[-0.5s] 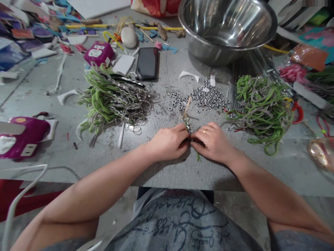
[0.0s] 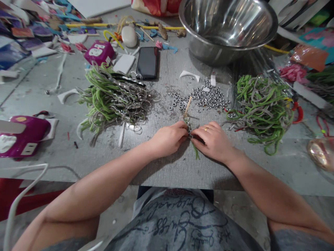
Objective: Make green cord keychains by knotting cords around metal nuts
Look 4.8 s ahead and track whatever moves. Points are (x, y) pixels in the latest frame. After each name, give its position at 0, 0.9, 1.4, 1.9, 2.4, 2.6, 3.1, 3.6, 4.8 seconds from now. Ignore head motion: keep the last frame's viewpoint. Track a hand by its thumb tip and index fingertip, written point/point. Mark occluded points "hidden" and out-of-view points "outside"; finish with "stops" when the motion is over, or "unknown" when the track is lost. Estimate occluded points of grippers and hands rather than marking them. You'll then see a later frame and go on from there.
left hand: (185, 137)/(186, 140) (179, 133)/(188, 134) (179, 136)/(181, 138) (189, 140)/(191, 124) (191, 141)/(188, 122) (190, 142)/(186, 121) (188, 159)/(180, 124) (192, 143)/(188, 117) (190, 148)/(177, 122)
right hand: (191, 138)/(192, 137) (193, 145)/(195, 149) (195, 161)/(198, 164) (195, 140)/(194, 136) (191, 144)/(190, 128) (188, 148)/(189, 128) (188, 153)/(196, 122) (192, 140)/(188, 123) (189, 141)/(200, 119)

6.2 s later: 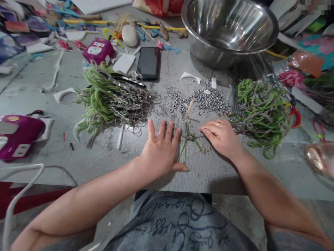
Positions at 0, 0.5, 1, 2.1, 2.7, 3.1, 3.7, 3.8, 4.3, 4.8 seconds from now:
left hand: (187, 169)/(180, 129) (189, 151)/(186, 131) (182, 146)/(182, 143) (184, 150)/(187, 145) (178, 160)/(187, 146) (181, 153)/(187, 138) (180, 135)/(179, 137) (178, 136)/(177, 139) (174, 143)/(180, 138) (170, 144)/(182, 137)
right hand: (203, 129)/(199, 131) (200, 140)/(195, 138) (193, 139)/(188, 139) (190, 144)/(188, 129) (186, 147)/(199, 122) (189, 145)/(198, 122) (192, 134)/(190, 136) (193, 134)/(191, 136) (194, 137)/(192, 139) (199, 140)/(192, 141)

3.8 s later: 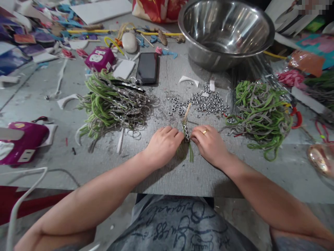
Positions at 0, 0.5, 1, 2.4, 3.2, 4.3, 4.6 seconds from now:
left hand: (178, 139)/(177, 142) (174, 146)/(180, 141) (170, 147)/(182, 139) (179, 145)/(176, 146) (183, 149)/(176, 148) (184, 137)/(175, 144) (180, 130)/(178, 133)
right hand: (192, 136)/(191, 139) (194, 140)/(192, 141) (198, 143)/(192, 144) (191, 145)/(192, 147) (190, 148)/(194, 148) (192, 123)/(192, 120) (190, 119)/(191, 122)

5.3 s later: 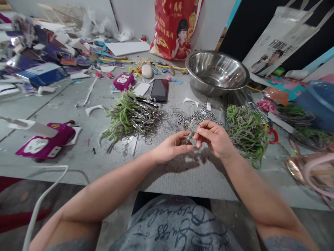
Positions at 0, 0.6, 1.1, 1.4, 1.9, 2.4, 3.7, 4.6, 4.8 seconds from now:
green cord keychain with metal nuts: (190, 137) (195, 138) (190, 133) (170, 123) (135, 105) hidden hidden hidden hidden
loose green cord: hidden hidden hidden hidden hidden (241, 123) (210, 142) (193, 131) (192, 131)
loose grey cord: hidden hidden hidden hidden hidden hidden (217, 135) (211, 145) (194, 146)
left hand: (194, 147)/(195, 138) (189, 143)/(187, 150) (187, 131)/(182, 140) (167, 114)/(167, 123) (133, 95)/(135, 95) (178, 132)/(181, 117) (189, 140)/(202, 158) (183, 130)/(181, 137) (180, 129)/(179, 135)
right hand: (197, 130)/(199, 132) (209, 133)/(210, 135) (206, 132)/(207, 136) (200, 136)/(197, 136) (204, 135)/(202, 135) (241, 121)/(237, 119) (192, 161)/(186, 165) (218, 129)/(216, 126) (198, 144)/(199, 142)

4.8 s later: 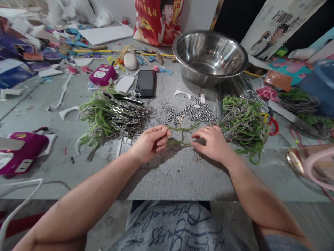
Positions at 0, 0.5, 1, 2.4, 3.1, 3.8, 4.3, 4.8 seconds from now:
loose green cord: (183, 130) (180, 129) (180, 130) (193, 126) (182, 128) stops
loose grey cord: (187, 145) (183, 143) (185, 147) (198, 143) (207, 143) (178, 141) (176, 140) (176, 134)
left hand: (168, 129)/(167, 136) (160, 124)/(163, 128) (184, 147)/(187, 137) (172, 136)/(167, 143) (161, 129)/(158, 124) (175, 139)/(168, 149) (123, 108)/(126, 117) (131, 105)/(130, 118)
right hand: (190, 143)/(192, 140) (190, 145)/(191, 147) (182, 151)/(183, 152) (253, 107)/(251, 105) (216, 141)/(214, 139) (182, 145)/(179, 145) (196, 136)/(196, 143) (207, 134)/(214, 140)

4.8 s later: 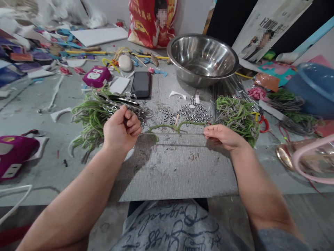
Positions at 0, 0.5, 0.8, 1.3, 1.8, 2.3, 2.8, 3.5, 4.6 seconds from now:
loose grey cord: (172, 134) (179, 132) (181, 138) (184, 144) (185, 135) (185, 139) (181, 140) (183, 139) (186, 133)
left hand: (126, 106)/(126, 119) (153, 120)/(144, 131) (171, 140)/(160, 147) (182, 147)/(180, 153) (178, 142)/(176, 148) (177, 142)/(177, 147) (179, 143)/(177, 147) (178, 141)/(177, 146) (169, 136)/(167, 143)
right hand: (202, 133)/(208, 139) (211, 125)/(216, 132) (201, 136)/(207, 143) (194, 137)/(196, 146) (194, 131)/(191, 127) (191, 132)/(187, 124) (184, 140)/(185, 141) (188, 134)/(189, 136) (208, 120)/(210, 123)

